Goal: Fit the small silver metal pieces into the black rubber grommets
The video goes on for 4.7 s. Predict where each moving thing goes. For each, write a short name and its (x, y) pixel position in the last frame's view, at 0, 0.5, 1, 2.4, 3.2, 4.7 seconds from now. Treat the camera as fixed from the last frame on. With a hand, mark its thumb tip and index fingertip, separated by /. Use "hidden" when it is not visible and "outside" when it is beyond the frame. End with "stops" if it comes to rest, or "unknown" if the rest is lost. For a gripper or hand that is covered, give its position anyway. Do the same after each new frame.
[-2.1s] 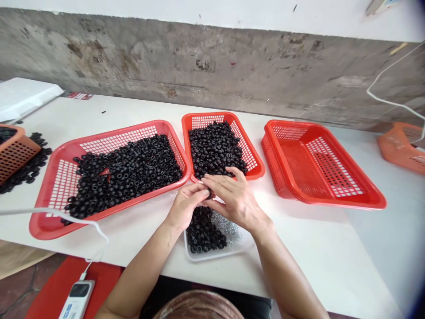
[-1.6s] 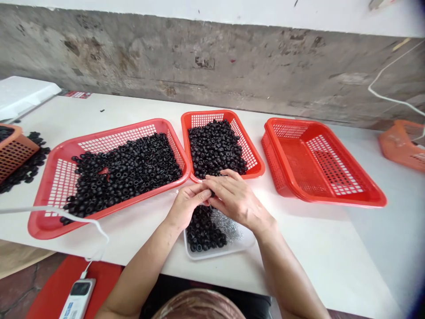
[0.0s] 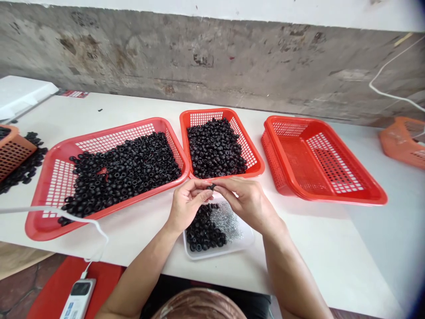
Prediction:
left hand: (213, 191)/(210, 187) (214, 192)/(213, 184) (211, 192)/(216, 186) (210, 187)/(213, 188) (212, 190)/(215, 200) (203, 183)/(210, 182)
right hand: (218, 187)/(205, 182) (219, 188)/(211, 186) (218, 189)/(217, 196) (203, 189)/(201, 178) (205, 195)/(204, 188) (208, 224)/(212, 223)

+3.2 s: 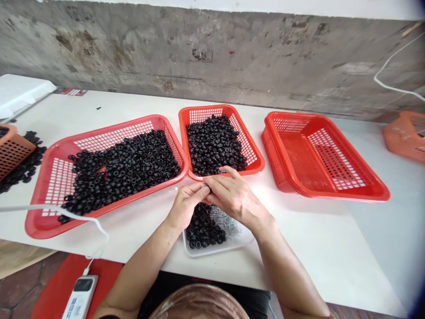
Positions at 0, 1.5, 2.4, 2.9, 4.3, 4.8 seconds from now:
black rubber grommet: hidden hidden (212, 193) (203, 200) (210, 200) (211, 198)
left hand: (211, 187)/(215, 197) (201, 180)/(209, 180) (216, 196)/(221, 190) (206, 202)/(209, 197) (220, 202)/(223, 203) (214, 196)/(216, 197)
right hand: (204, 193)/(203, 186) (207, 221)/(212, 221) (223, 210)/(220, 210) (226, 219)/(222, 218) (226, 202)/(222, 185) (224, 207)/(224, 197)

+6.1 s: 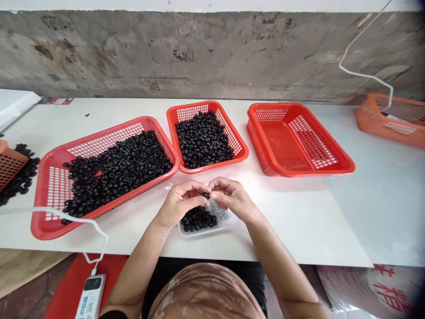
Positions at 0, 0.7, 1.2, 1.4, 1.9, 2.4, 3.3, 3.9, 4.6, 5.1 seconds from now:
black rubber grommet: (207, 195) (189, 212) (203, 218) (203, 218) (203, 211) (203, 211) (204, 212) (204, 209) (205, 213) (205, 216)
left hand: (210, 201)/(208, 191) (189, 211)/(189, 207) (205, 213)/(207, 210) (203, 211)/(208, 210) (206, 212)/(205, 208) (205, 212)/(204, 207) (207, 215)/(203, 199) (209, 212)/(201, 199) (207, 209)/(209, 207) (206, 217)/(213, 215)
right hand: (209, 191)/(209, 192) (207, 195)/(206, 196) (212, 215)/(197, 211) (213, 212)/(197, 211) (207, 212)/(196, 208) (209, 210)/(199, 206) (214, 211)/(210, 214) (210, 210)/(208, 212) (203, 214)/(202, 203) (203, 219)/(200, 209)

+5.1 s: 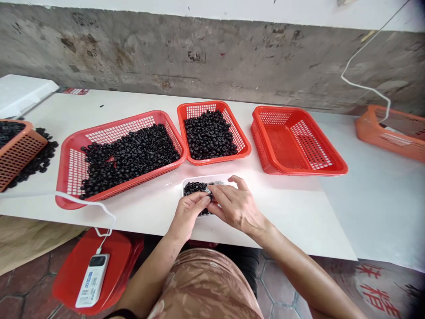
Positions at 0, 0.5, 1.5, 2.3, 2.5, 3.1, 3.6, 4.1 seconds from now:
black rubber grommet: (211, 197) (212, 200) (218, 203) (219, 201) (216, 196) (213, 195) (211, 195) (213, 201)
left hand: (212, 197)/(217, 197) (215, 199)/(219, 199) (219, 201)/(226, 204) (219, 200)/(223, 206) (215, 195)/(218, 201) (213, 197)/(219, 195) (214, 198)/(216, 195) (213, 203)/(218, 206)
right hand: (209, 199)/(206, 191) (210, 205)/(205, 198) (212, 208)/(208, 195) (220, 201)/(210, 197) (216, 204)/(208, 189) (212, 199)/(207, 188) (213, 198)/(209, 190) (218, 200)/(208, 197)

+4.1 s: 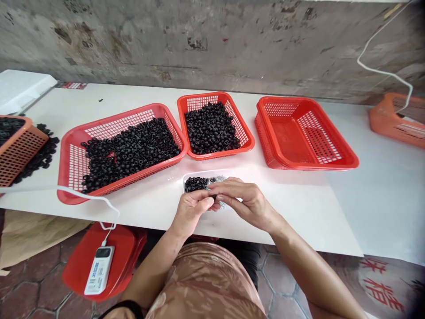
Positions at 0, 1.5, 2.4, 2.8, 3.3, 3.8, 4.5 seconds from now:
black rubber grommet: hidden hidden hidden hidden (211, 187) (216, 167) (209, 165)
left hand: (214, 198)/(219, 202) (215, 201)/(219, 206) (191, 184)/(192, 179) (195, 186)/(195, 181) (214, 192)/(216, 184) (217, 171)/(222, 166) (211, 166)/(210, 164)
right hand: (219, 196)/(209, 193) (212, 204)/(206, 195) (212, 192)/(209, 194) (212, 198)/(210, 197) (213, 187)/(214, 193) (219, 183)/(216, 184) (215, 179)/(215, 184)

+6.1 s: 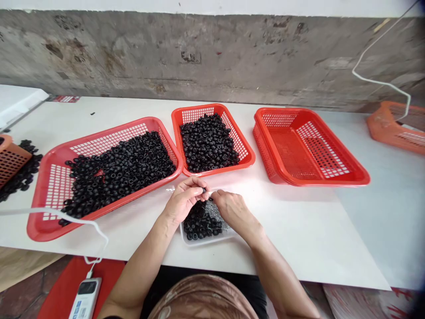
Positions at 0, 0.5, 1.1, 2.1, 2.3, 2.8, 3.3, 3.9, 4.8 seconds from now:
black rubber grommet: (203, 190) (214, 189) (210, 188) (212, 189) (212, 188) (214, 186) (228, 160) (223, 149) (226, 152)
left hand: (204, 190)/(203, 187) (214, 192)/(213, 186) (212, 191)/(210, 186) (214, 192)/(212, 179) (212, 190)/(209, 179) (216, 189)/(217, 187) (228, 161)/(230, 167) (225, 149)/(228, 151) (229, 153)/(234, 153)
right hand: (223, 200)/(215, 203) (216, 184)/(215, 192) (212, 190)/(210, 192) (217, 190)/(215, 190) (216, 193)/(210, 186) (213, 190)/(211, 185) (234, 161)/(218, 152) (216, 157)/(214, 138) (225, 153)/(218, 144)

